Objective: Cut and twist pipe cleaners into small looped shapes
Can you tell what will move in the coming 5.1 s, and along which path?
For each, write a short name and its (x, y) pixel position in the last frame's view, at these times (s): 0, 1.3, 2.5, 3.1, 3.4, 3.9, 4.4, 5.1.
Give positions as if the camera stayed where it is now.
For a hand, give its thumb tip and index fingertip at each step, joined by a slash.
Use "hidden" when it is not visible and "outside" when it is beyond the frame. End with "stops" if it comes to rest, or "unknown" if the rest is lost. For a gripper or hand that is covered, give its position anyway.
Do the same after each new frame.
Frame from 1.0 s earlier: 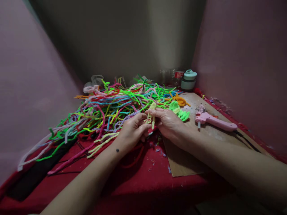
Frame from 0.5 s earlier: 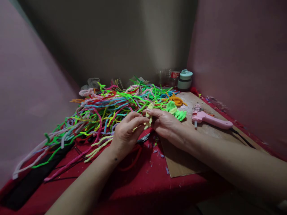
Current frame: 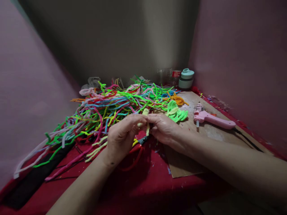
left hand: (139, 125)/(147, 124) (139, 125)/(141, 122) (139, 126)/(139, 120) (142, 121)/(140, 118) (135, 123)/(136, 119) (135, 127)/(140, 126) (144, 130)/(148, 125) (144, 125)/(139, 127)
right hand: (141, 119)/(143, 120) (141, 125)/(145, 124) (141, 123)/(145, 126) (144, 118)/(147, 119) (142, 121)/(146, 122) (143, 123)/(149, 124) (145, 124)/(147, 125) (142, 125)/(144, 126)

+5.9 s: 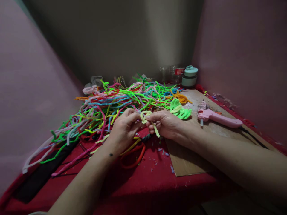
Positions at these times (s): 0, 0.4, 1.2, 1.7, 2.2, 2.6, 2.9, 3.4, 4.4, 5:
pale yellow looped pipe cleaner: (146, 118) (146, 117) (146, 120) (146, 121) (142, 115) (140, 113) (141, 114) (142, 114) (142, 112) (146, 117)
left hand: (144, 123)/(142, 125) (142, 124)/(142, 125) (145, 129)/(148, 121) (144, 122)/(145, 125) (140, 118)/(138, 123) (140, 119)/(138, 121) (144, 121)/(142, 122) (146, 121)/(143, 122) (146, 120)/(143, 118) (146, 120)/(142, 123)
right hand: (146, 120)/(146, 120) (146, 119)/(148, 120) (147, 115)/(147, 116) (145, 117)/(148, 120) (143, 123)/(146, 125) (143, 121)/(146, 120) (143, 114)/(147, 118) (143, 118)/(146, 122) (144, 115)/(146, 123) (143, 114)/(147, 117)

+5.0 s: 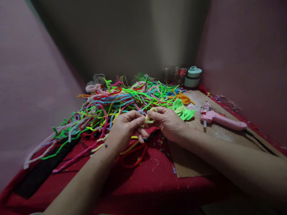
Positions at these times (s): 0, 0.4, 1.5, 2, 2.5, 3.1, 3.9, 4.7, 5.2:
pale yellow looped pipe cleaner: (149, 116) (148, 118) (147, 120) (143, 124) (141, 125) (140, 128) (139, 126) (143, 119) (149, 114)
left hand: (149, 120)/(145, 122) (145, 117)/(141, 121) (148, 127)/(143, 128) (144, 119)/(144, 120) (142, 120)/(138, 126) (140, 125)/(140, 127) (142, 120)/(138, 128) (143, 115)/(142, 121) (146, 120)/(141, 128)
right hand: (146, 113)/(150, 116) (146, 114)/(151, 118) (143, 117)/(145, 127) (140, 127)/(142, 131) (141, 131)/(151, 138) (141, 133)/(150, 140) (137, 133)/(148, 139) (142, 125)/(145, 129) (145, 116)/(153, 123)

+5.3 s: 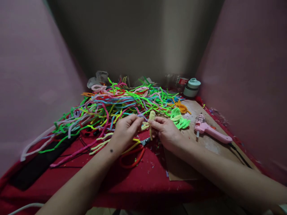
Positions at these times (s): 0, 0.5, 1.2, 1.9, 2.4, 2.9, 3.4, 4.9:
pale yellow looped pipe cleaner: (152, 119) (154, 119) (148, 124) (148, 128) (149, 125) (149, 124) (152, 122) (150, 122)
left hand: (143, 119)/(140, 127) (156, 131)/(153, 134) (150, 126)/(148, 126) (149, 123)/(149, 125) (148, 119)/(147, 122) (150, 126)/(148, 127) (150, 126)/(146, 129) (151, 125)/(149, 127)
right hand: (148, 121)/(152, 126) (151, 121)/(156, 126) (147, 131)/(149, 135) (146, 134)/(152, 139) (147, 129)/(152, 136) (147, 130)/(153, 137) (149, 125)/(153, 130) (151, 125)/(154, 127)

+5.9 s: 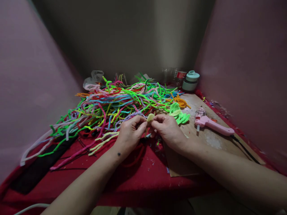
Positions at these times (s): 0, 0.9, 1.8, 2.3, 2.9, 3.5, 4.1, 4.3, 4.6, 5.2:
pale yellow looped pipe cleaner: (150, 119) (147, 122) (149, 123) (147, 123) (146, 128) (148, 127) (151, 120) stops
left hand: (147, 123)/(149, 125) (145, 125)/(146, 126) (148, 127)/(150, 128) (148, 123)/(149, 122) (150, 124)/(146, 129) (148, 121)/(147, 124) (144, 120)/(142, 127) (142, 114)/(143, 120) (146, 119)/(144, 124) (150, 125)/(148, 127)
right hand: (151, 125)/(150, 125) (152, 127)/(152, 130) (153, 132)/(152, 130) (147, 130)/(148, 132) (145, 134)/(144, 137) (145, 130)/(149, 135) (148, 121)/(151, 126) (148, 120)/(151, 123) (148, 123)/(150, 122) (151, 116)/(151, 118)

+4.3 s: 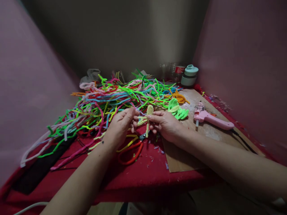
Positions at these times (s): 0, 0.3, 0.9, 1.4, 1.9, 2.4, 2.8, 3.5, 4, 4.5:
pale yellow looped pipe cleaner: (149, 115) (146, 117) (147, 117) (145, 118) (147, 116) (149, 117) (146, 119) (151, 115) (146, 123) (150, 119)
left hand: (139, 111)/(140, 117) (144, 116)/(141, 121) (148, 122)/(145, 125) (147, 123)/(143, 126) (147, 123)/(145, 122) (145, 124)/(147, 123) (144, 121)/(144, 125) (145, 125)/(145, 127) (139, 120)/(144, 131) (145, 128)/(142, 135)
right hand: (146, 117)/(149, 120) (145, 120)/(148, 119) (148, 113)/(148, 115) (146, 116)/(147, 120) (146, 119)/(149, 122) (147, 123)/(150, 127) (148, 121)/(147, 124) (147, 121)/(153, 127) (144, 127)/(145, 126) (148, 125)/(149, 126)

